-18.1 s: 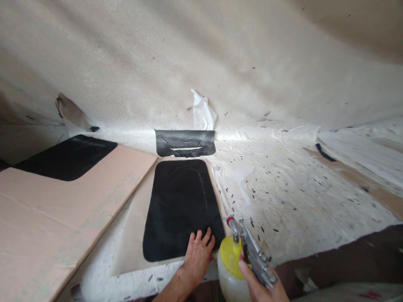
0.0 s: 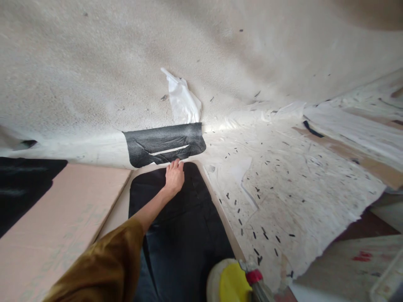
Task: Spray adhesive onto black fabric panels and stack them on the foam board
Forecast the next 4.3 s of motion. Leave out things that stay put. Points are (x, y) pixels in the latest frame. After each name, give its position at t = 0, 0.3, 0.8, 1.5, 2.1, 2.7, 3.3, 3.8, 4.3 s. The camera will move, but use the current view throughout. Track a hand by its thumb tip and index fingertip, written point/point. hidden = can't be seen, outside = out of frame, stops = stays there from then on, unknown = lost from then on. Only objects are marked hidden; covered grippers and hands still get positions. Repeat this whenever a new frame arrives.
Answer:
spray gun with yellow-lidded cup: hidden hidden (343, 262) (270, 195) (272, 198) stops
left hand: (182, 175)/(185, 169) (193, 252)/(199, 238) (195, 250)/(199, 238) (196, 248)/(200, 236) (198, 236)/(201, 227) (207, 233)/(206, 212) (207, 232)/(205, 211) (197, 205)/(199, 205) (201, 204)/(197, 213)

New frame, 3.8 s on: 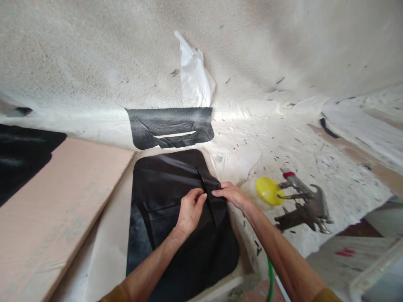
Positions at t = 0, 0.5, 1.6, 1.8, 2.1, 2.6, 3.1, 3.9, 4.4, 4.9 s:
left hand: (206, 196)/(206, 196) (209, 195)/(203, 204) (210, 195)/(208, 200) (210, 195)/(207, 202) (210, 195)/(204, 202) (210, 192)/(207, 196) (211, 194)/(209, 198) (200, 192)/(201, 192) (195, 169)/(195, 159) (196, 168)/(195, 157)

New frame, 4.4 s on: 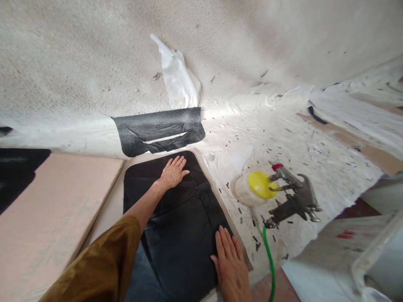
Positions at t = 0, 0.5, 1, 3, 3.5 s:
spray gun with yellow-lidded cup: (276, 190) (276, 190) (276, 190) outside outside
left hand: (187, 171)/(186, 161) (188, 170)/(186, 159) (174, 245)/(178, 227) outside/(232, 277) outside/(232, 276)
right hand: (216, 252)/(216, 233) (218, 263)/(223, 243) (292, 252)/(297, 233) outside outside

